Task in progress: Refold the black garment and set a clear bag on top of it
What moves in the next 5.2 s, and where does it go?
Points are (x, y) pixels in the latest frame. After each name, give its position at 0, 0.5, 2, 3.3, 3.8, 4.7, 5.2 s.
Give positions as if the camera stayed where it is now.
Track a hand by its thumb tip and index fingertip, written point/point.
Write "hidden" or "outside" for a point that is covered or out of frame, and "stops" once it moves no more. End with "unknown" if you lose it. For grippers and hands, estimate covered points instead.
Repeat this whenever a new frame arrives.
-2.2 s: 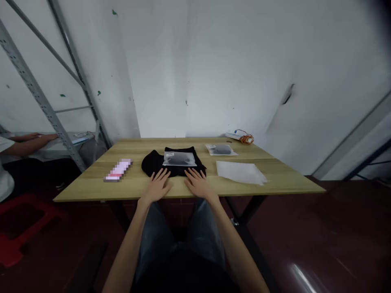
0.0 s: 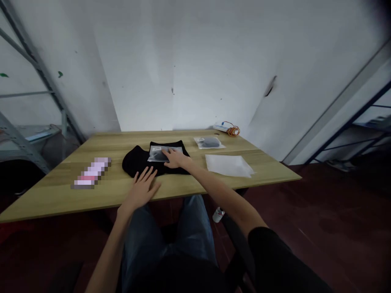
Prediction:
clear bag packed with dark garment: (165, 154) (163, 152) (208, 138) stops
left hand: (159, 183)/(158, 171) (159, 182)/(158, 171) (146, 145)/(149, 143) (143, 156)/(149, 155) (136, 146)/(136, 146) (129, 171)/(130, 170) (130, 173)/(130, 172)
right hand: (164, 164)/(162, 149) (169, 157)/(164, 147) (199, 138)/(192, 132) (190, 157)/(181, 155) (185, 160)/(178, 158) (194, 170)/(191, 169) (196, 161)/(193, 162)

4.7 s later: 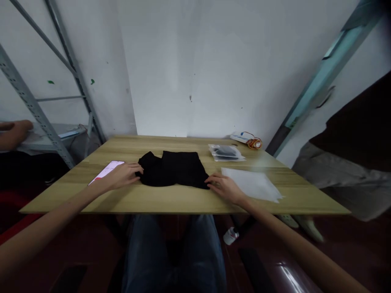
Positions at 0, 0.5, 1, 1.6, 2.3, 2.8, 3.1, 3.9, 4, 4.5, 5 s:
left hand: (141, 177)/(142, 176) (142, 179)/(142, 178) (144, 173)/(142, 174) (157, 179)/(158, 181) (156, 163)/(155, 161) (153, 161)/(149, 158) (147, 160)/(140, 162) (150, 158)/(146, 155) (148, 160)/(142, 158) (148, 159)/(146, 158) unknown
right hand: (209, 184)/(205, 183) (212, 175)/(207, 175) (212, 176)/(207, 174) (212, 170)/(209, 171) (211, 165)/(207, 165) (195, 159)/(191, 153) (157, 171)/(163, 158) unknown

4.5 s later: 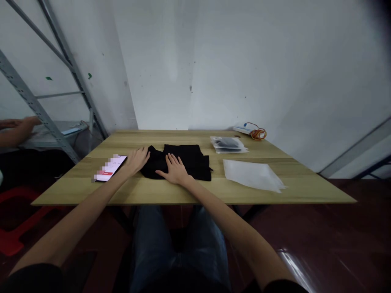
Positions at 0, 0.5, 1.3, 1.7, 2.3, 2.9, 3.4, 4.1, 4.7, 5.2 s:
black garment: (178, 162) (180, 162) (192, 162) (184, 161) (178, 161) (175, 162) (183, 163) (193, 163) (186, 170) (186, 170)
clear zip bag with printed logo: (252, 175) (252, 175) (252, 175) (252, 175) (252, 175) (252, 175) (252, 175) (252, 175) (198, 160) (173, 156)
right hand: (156, 170)/(167, 155) (155, 170)/(166, 155) (187, 169)/(196, 152) (190, 160)/(196, 150) (167, 166)/(174, 155) (162, 173)/(174, 156) (172, 178)/(181, 156) (231, 181)/(230, 175) (191, 159)/(182, 153) (199, 165)/(196, 162)

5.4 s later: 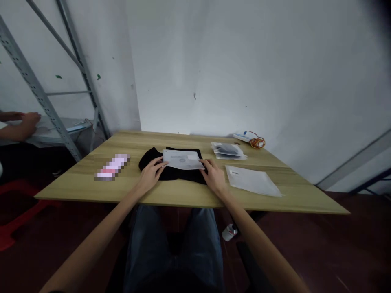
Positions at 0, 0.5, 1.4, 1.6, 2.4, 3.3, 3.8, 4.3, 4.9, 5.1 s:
black garment: (186, 173) (186, 173) (186, 173) (186, 173) (186, 173) (194, 164) (195, 164) (196, 168) (195, 163) (197, 161)
clear zip bag with printed logo: (183, 160) (175, 162) (182, 160) (180, 160) (171, 152) (167, 154) (166, 153) (169, 154) (172, 154) (168, 157)
left hand: (163, 166)/(168, 164) (190, 174)/(193, 174) (174, 172)/(172, 171) (173, 166)/(173, 168) (166, 149)/(168, 148) (163, 153)/(164, 153) (166, 154)/(165, 154) (170, 155)/(169, 156) (171, 158)/(171, 158) (171, 159)/(172, 160)
right hand: (203, 168)/(199, 162) (195, 169)/(192, 170) (202, 166)/(198, 166) (205, 164)/(198, 161) (169, 161)/(168, 158) (187, 164)/(195, 164) (186, 161)/(191, 158) (195, 166)/(189, 155) (195, 161)/(189, 150) (197, 159)/(191, 151)

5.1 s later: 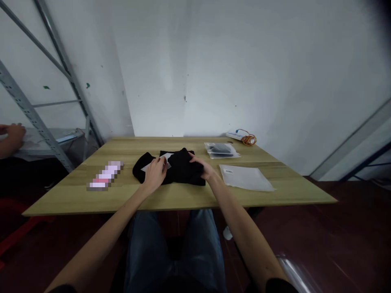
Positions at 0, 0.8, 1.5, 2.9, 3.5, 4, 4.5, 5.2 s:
black garment: (183, 164) (176, 172) (178, 167) (174, 167) (173, 166) stops
clear zip bag with printed logo: (161, 161) (161, 159) (166, 153) (168, 160) (170, 159) (169, 162) stops
left hand: (165, 163)/(166, 164) (160, 161)/(161, 161) (171, 163)/(171, 162) (170, 169)/(166, 161) (169, 168)/(171, 162) (165, 170)/(168, 165) (164, 172)/(164, 169) (151, 172)/(153, 170)
right hand: (190, 161)/(184, 153) (182, 169)/(177, 161) (182, 163)/(179, 152) (170, 163)/(174, 156) unknown

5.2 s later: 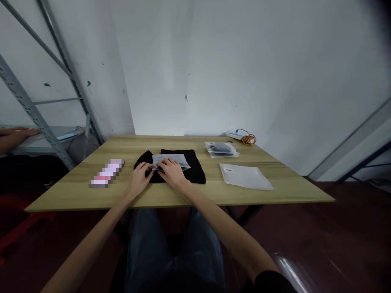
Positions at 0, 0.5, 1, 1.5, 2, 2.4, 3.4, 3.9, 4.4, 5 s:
left hand: (153, 170)/(155, 168) (148, 170)/(151, 168) (147, 169)/(149, 169) (149, 165)/(153, 165) (172, 163)/(173, 157) (172, 162)/(172, 155) (168, 187)/(167, 173) stops
right hand: (159, 171)/(158, 166) (153, 170)/(152, 170) (171, 172)/(167, 171) (197, 171)/(193, 168) (174, 162)/(178, 154) (174, 162)/(178, 155) (181, 185)/(182, 174) stops

